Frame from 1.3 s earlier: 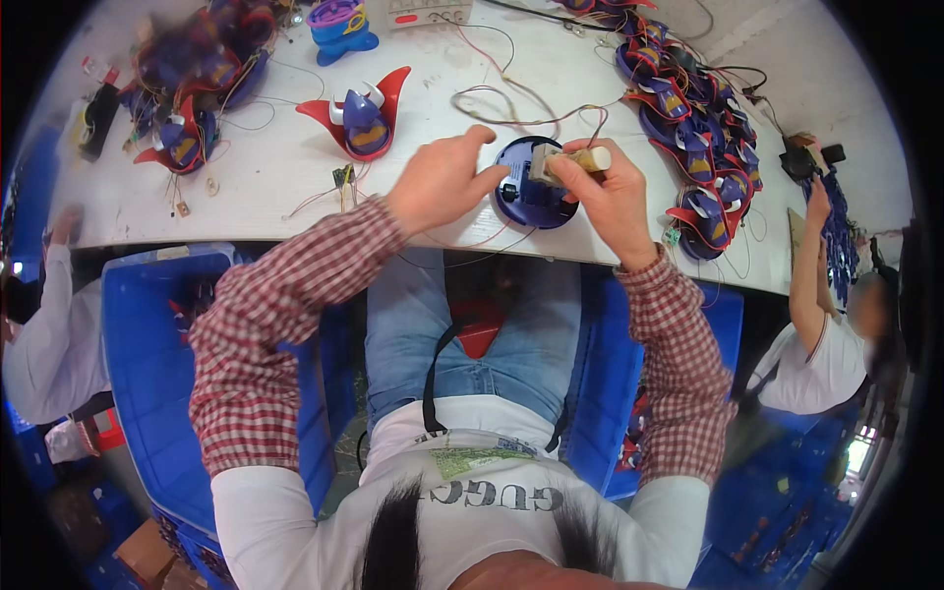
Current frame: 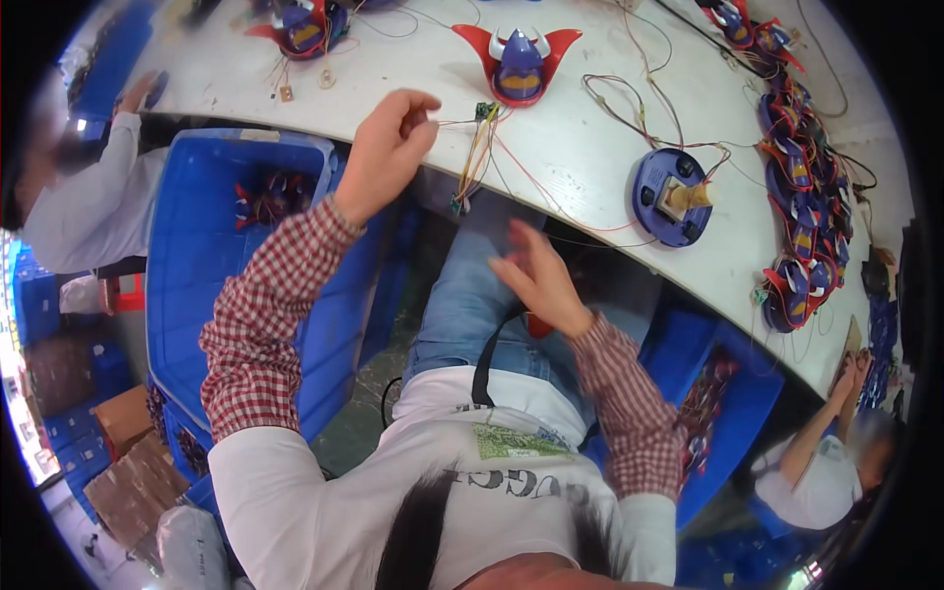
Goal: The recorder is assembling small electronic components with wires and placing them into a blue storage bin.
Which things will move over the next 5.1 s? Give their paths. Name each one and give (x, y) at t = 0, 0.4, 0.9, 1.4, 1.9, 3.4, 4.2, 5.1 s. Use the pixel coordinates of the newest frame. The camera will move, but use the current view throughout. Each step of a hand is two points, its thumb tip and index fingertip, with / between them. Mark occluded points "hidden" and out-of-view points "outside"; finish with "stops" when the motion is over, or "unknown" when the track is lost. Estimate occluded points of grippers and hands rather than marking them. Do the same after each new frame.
wire harness with small circuit boards: (475, 156) (479, 166) (481, 175) (472, 181) (480, 181) (476, 173) (476, 175) (465, 185)
left hand: (426, 137)/(433, 117) (453, 226)/(453, 210) (459, 227)/(461, 230) (440, 216)/(450, 225) (446, 219)/(446, 223) (449, 168)/(440, 152) (449, 225)/(457, 214) (450, 232)/(458, 225)
right hand: (496, 266)/(508, 231) (457, 236)/(458, 204) (469, 241)/(470, 219) (480, 224)/(468, 222) (473, 236)/(469, 231) (479, 217)/(469, 218) (491, 221)/(478, 221) (464, 241)/(470, 234)

